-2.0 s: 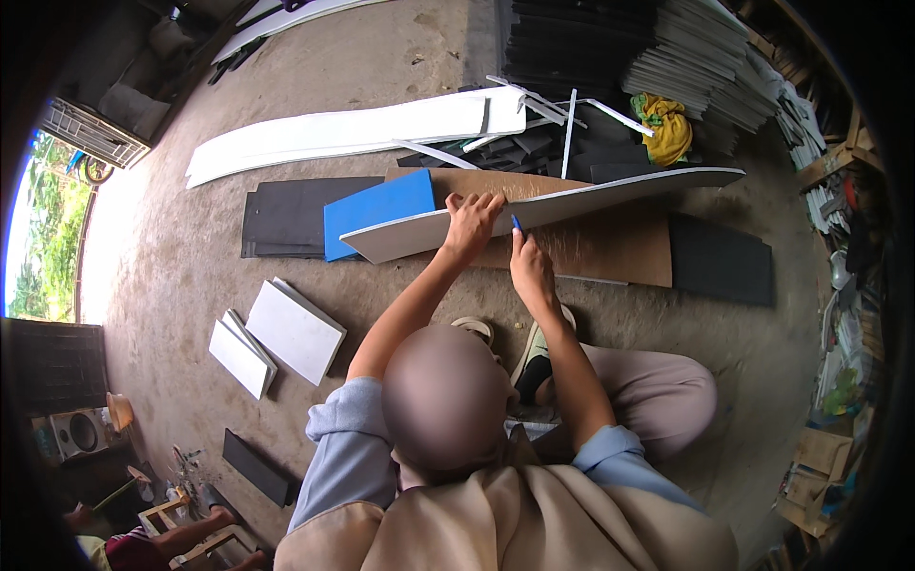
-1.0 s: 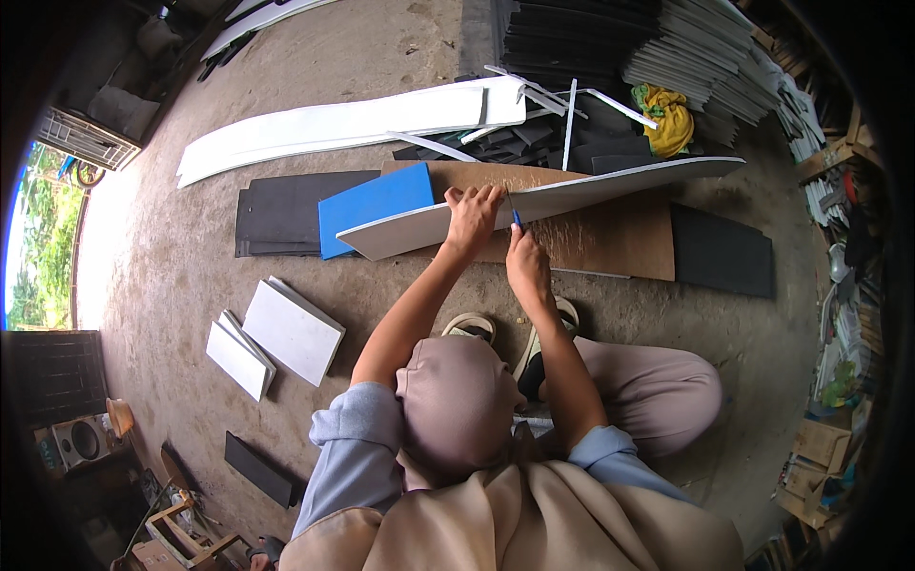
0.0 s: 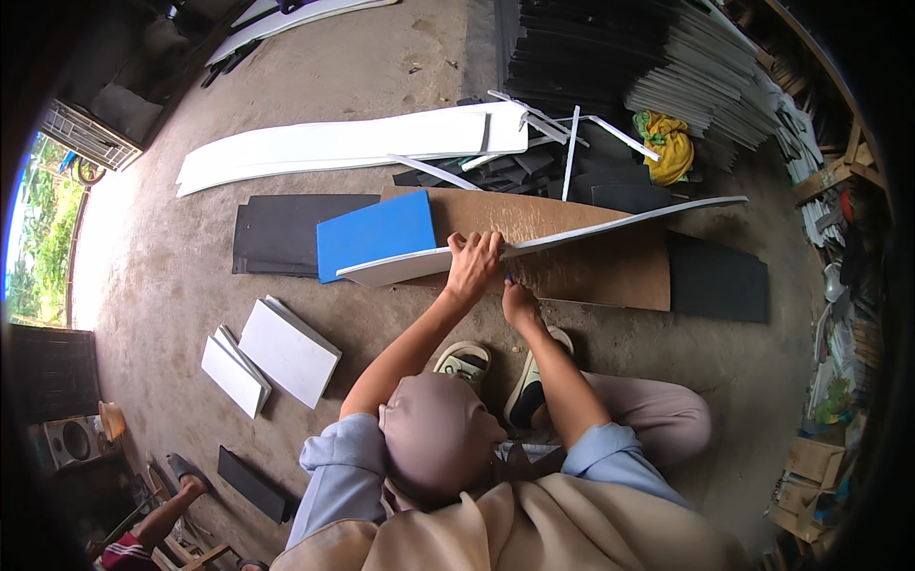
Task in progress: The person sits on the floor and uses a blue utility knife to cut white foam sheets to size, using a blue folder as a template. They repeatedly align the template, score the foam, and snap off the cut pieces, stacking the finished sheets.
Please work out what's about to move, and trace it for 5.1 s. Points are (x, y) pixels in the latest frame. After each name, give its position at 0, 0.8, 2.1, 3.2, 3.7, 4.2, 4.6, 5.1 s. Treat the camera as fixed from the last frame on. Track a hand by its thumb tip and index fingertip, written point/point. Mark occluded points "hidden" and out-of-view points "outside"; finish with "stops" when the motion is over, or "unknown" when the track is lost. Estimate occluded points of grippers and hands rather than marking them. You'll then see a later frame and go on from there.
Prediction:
blue utility knife: (510, 283) (535, 278) (557, 229) (494, 201) stops
blue folder template: (376, 233) (376, 233) (369, 244) (403, 233) (409, 244) stops
long white foam sheet: (546, 243) (600, 197) stops
rectangular white foam piece: hidden (396, 250) (463, 227) (411, 270) hidden hidden hidden hidden
left hand: (493, 255)/(494, 241) (444, 209)/(432, 191) (329, 272)/(324, 284) (343, 266)/(344, 265) (351, 279)/(342, 272) stops
right hand: (505, 279)/(511, 290) (519, 259)/(532, 278) (537, 232)/(551, 228) (474, 219)/(486, 211) (479, 226)/(487, 217) stops

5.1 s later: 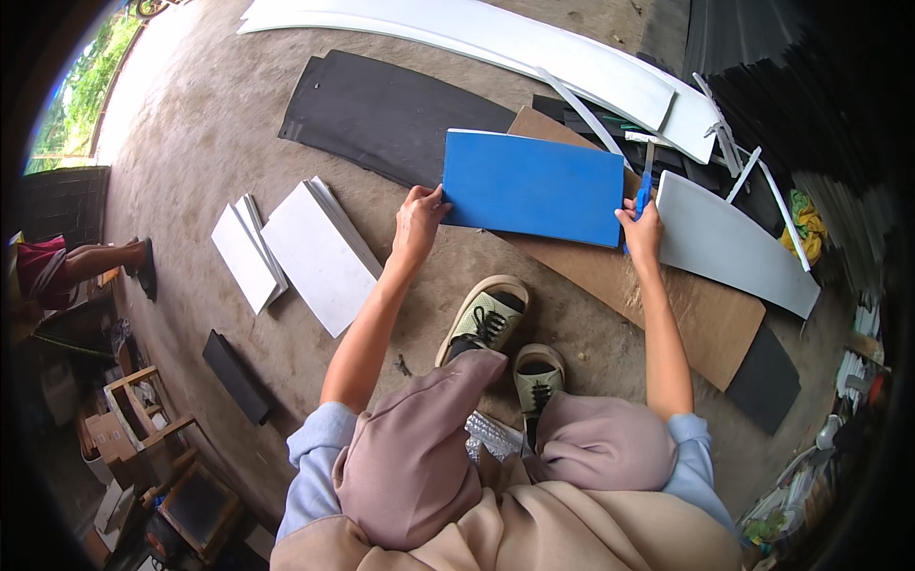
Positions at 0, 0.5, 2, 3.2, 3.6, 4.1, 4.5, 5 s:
blue utility knife: (643, 191) (641, 191) (642, 229) (575, 166) (628, 272) (557, 134) (614, 280) (587, 142)
blue folder template: (533, 187) (537, 187) (530, 205) (542, 209) stops
left hand: (445, 206)/(443, 187) (444, 205)/(438, 186) (500, 193)/(465, 176) (563, 225)/(536, 145) stops
right hand: (618, 211)/(632, 204) (612, 211)/(629, 205) (638, 231)/(633, 237) (572, 160)/(577, 161) (620, 253)/(622, 255) (553, 129)/(557, 128) (607, 264)/(608, 262) (595, 149)/(595, 150)

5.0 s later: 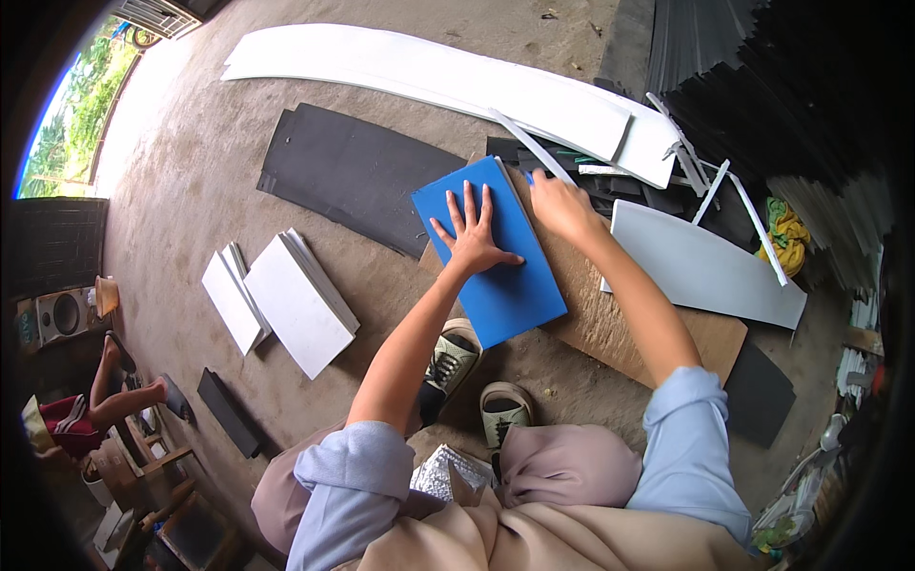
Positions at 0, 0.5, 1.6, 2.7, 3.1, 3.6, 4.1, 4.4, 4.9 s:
blue utility knife: (535, 183) (505, 170) (506, 166) (544, 213) (546, 218) (644, 224) (644, 295) (655, 320) (654, 260)
blue folder template: (490, 253) hidden (490, 251) (489, 254) (487, 253) (414, 285) stops
rectangular white foam piece: hidden hidden hidden hidden (523, 225) (545, 212) (525, 272) (537, 267) (537, 278)
right hand: (542, 189)/(544, 189) (504, 169)/(510, 166) (509, 171)/(515, 170) (531, 220)/(541, 214) (520, 212)/(532, 202) (615, 211)/(637, 202) (645, 275)/(649, 269) (656, 323)/(652, 297) (647, 286)/(658, 274)

